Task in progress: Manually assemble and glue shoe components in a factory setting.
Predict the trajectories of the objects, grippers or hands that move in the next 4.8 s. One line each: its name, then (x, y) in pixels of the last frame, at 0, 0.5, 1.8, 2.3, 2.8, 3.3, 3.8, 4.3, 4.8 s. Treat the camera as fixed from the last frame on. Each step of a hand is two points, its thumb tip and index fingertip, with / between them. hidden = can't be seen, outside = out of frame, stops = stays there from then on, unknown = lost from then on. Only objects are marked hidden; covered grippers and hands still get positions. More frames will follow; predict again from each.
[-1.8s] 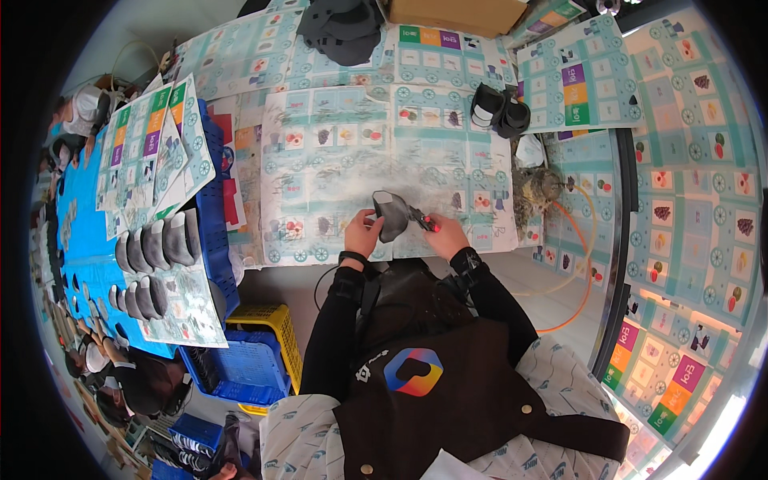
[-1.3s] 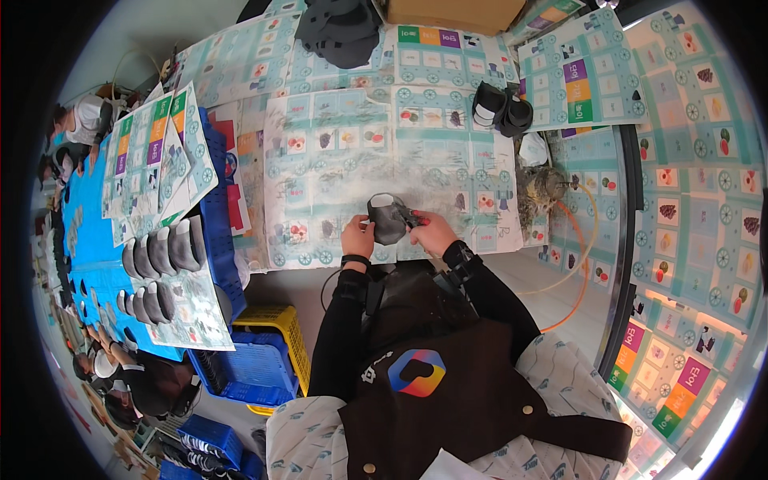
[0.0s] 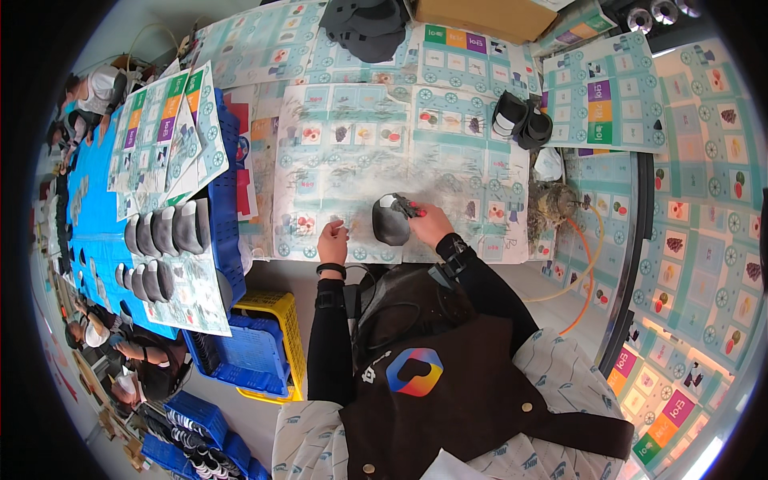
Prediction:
glue spray gun with hose: (408, 209) (406, 208) (402, 215) (399, 223) (399, 229) (405, 229) (405, 236) (416, 236) (458, 213)
right hand: (412, 216)/(409, 206) (410, 214)/(409, 204) (407, 223)/(408, 222) (407, 231)/(410, 232) (408, 239)/(407, 236) (411, 238)/(406, 231) (412, 243)/(407, 230) (425, 244)/(422, 242) (452, 227)/(449, 213)

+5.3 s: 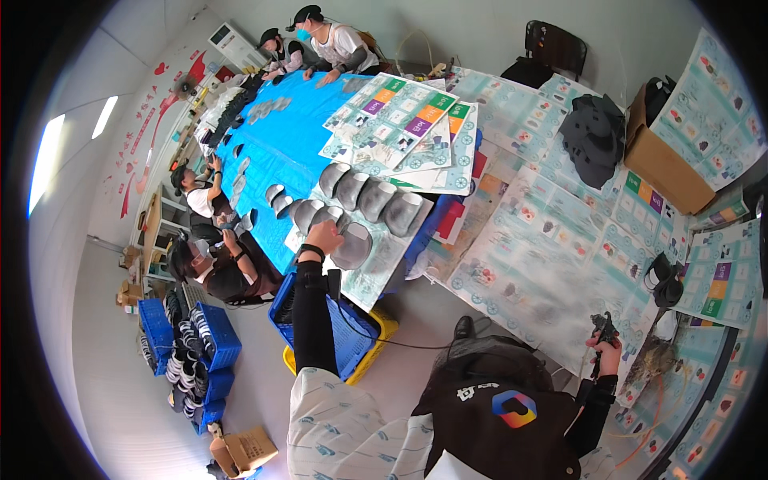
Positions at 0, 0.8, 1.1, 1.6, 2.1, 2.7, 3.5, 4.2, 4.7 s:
black curved shoe piece with white patch: (352, 246) (332, 229) (355, 234) stops
black curved shoe piece with white patch: (658, 271) (658, 271) (658, 271) (655, 270) (643, 285) (479, 325) (537, 297) (539, 307) (543, 307)
glue spray gun with hose: (604, 329) (590, 346) (601, 367) (607, 395) (617, 386) (581, 371) (601, 353) (589, 348) (575, 335)
left hand: (340, 234)/(333, 232) (332, 221)/(330, 212) (522, 230)/(523, 218) (649, 258)/(645, 249) (625, 279)/(624, 265) (463, 325)/(466, 316) (538, 292)/(557, 291) (527, 298)/(527, 290) (531, 304)/(531, 293)
right hand: (600, 342)/(598, 332) (582, 359)/(587, 355) (593, 376)/(595, 371) (601, 406)/(604, 397) (610, 396)/(613, 388) (578, 386)/(576, 374) (597, 370)/(596, 358) (586, 361)/(585, 353) (571, 347)/(572, 339)

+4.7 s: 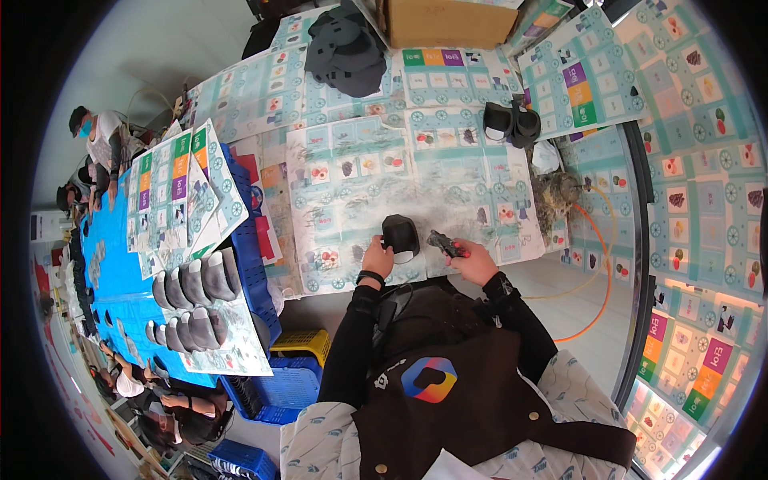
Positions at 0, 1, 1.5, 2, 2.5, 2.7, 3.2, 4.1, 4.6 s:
glue spray gun with hose: (446, 245) (443, 244) (422, 238) (413, 234) (418, 234) (422, 229) (432, 243) (425, 255) (433, 249)
right hand: (452, 259)/(448, 249) (453, 256)/(448, 250) (428, 249)/(426, 238) (422, 242)/(421, 231) (426, 239)/(424, 234) (426, 239)/(424, 227) (437, 244)/(436, 239) (431, 261)/(426, 254) (439, 252)/(438, 245)

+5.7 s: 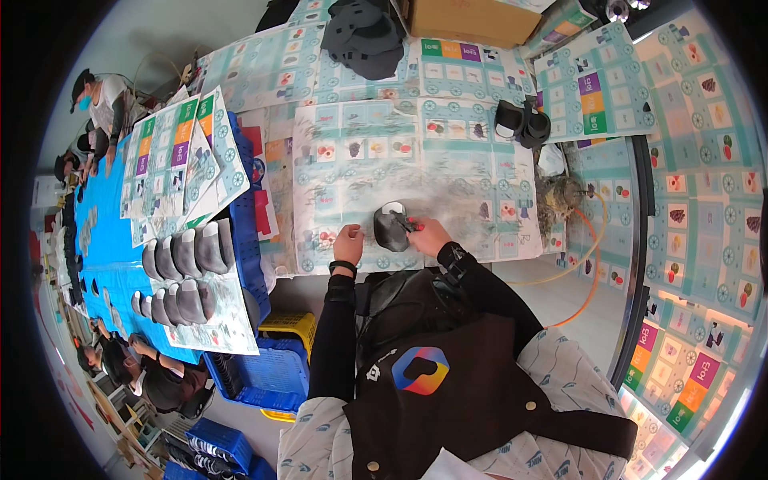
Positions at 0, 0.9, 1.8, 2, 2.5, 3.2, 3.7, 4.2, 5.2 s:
black curved shoe piece with white patch: (196, 301) (196, 301) (196, 301) (196, 301) (196, 301) (196, 301) (196, 301) (196, 301) (207, 318)
black curved shoe piece with white patch: (391, 227) (391, 227) (241, 303) (224, 301) (223, 309) (223, 309) (223, 309) (223, 309) (232, 324)
glue spray gun with hose: (407, 223) (409, 238) (482, 224) (482, 236) (500, 253) (534, 223) stops
printed board carrying rows of glued shoe pieces: (204, 298) (204, 298) (204, 298) (204, 298) (204, 298) (204, 298) (204, 303) (203, 302) (203, 315)
left hand: (361, 229)/(357, 224) (367, 222)/(365, 221) (224, 307)/(220, 309) (206, 299)/(204, 296) (225, 315)/(220, 304) (294, 367)/(295, 362) (243, 348)/(244, 340) (241, 342)/(237, 331) (252, 360)/(242, 350)
right hand: (410, 234)/(406, 219) (415, 240)/(408, 230) (486, 236)/(477, 226) (487, 248)/(479, 237) (499, 264)/(500, 255) (523, 230)/(535, 217) (449, 243)/(445, 232) (388, 275)/(381, 266) (294, 270)/(284, 265)

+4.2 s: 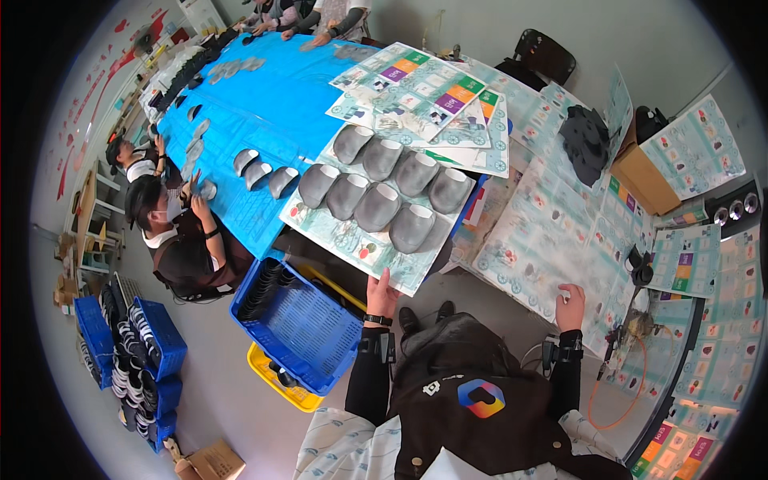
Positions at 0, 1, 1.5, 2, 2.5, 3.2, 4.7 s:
black curved shoe piece with white patch: (377, 208) (370, 220) (365, 228) (369, 229) (370, 235) (329, 229) (289, 97)
black curved shoe piece with white patch: (412, 228) (406, 245) (401, 253) (403, 255) (403, 263) (371, 258) (308, 106)
printed board carrying rows of glued shoe pieces: (378, 206) (372, 213) (371, 218) (375, 218) (375, 221) (333, 214) (288, 96)
left hand: (386, 267)/(385, 257) (380, 291)/(374, 276) (377, 298)/(369, 282) (375, 300)/(368, 284) (372, 309)/(366, 293) (341, 313)/(334, 297) (295, 129)/(294, 125)
right hand: (562, 294)/(562, 285) (503, 247)/(498, 238) (471, 150)/(482, 150) (482, 129)/(486, 137) (496, 134)/(505, 136) (509, 191)/(512, 184) (513, 270)/(517, 269)

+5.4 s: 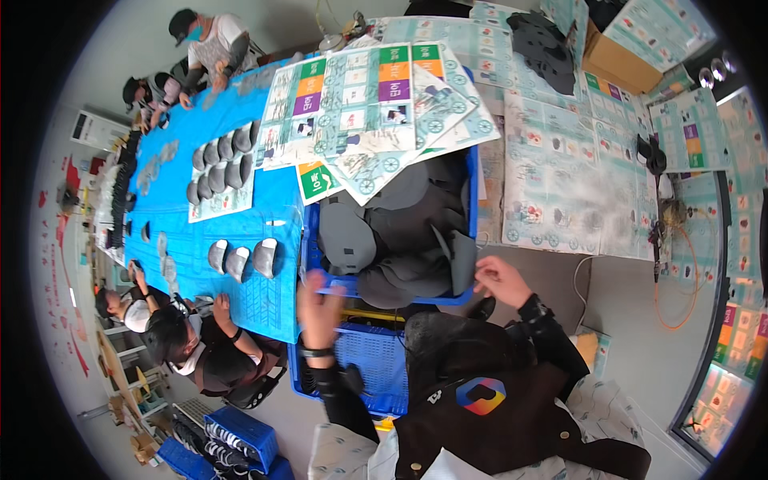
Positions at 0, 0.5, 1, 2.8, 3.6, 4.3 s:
printed picture-card sheet: (336, 106) (336, 106) (336, 106) (336, 106) (355, 88) (440, 245)
black curved shoe piece: hidden hidden hidden (644, 154) (710, 207) (627, 250)
left hand: (340, 286)/(317, 265) (401, 273)/(402, 257) (423, 257)/(420, 239) (409, 192)/(404, 189) (390, 167)/(361, 162) (597, 262)/(585, 232)
right hand: (482, 271)/(482, 262) (447, 271)/(446, 251) (428, 259)/(437, 243) (640, 158)/(636, 155) (710, 232)/(710, 232) (640, 222)/(640, 216)

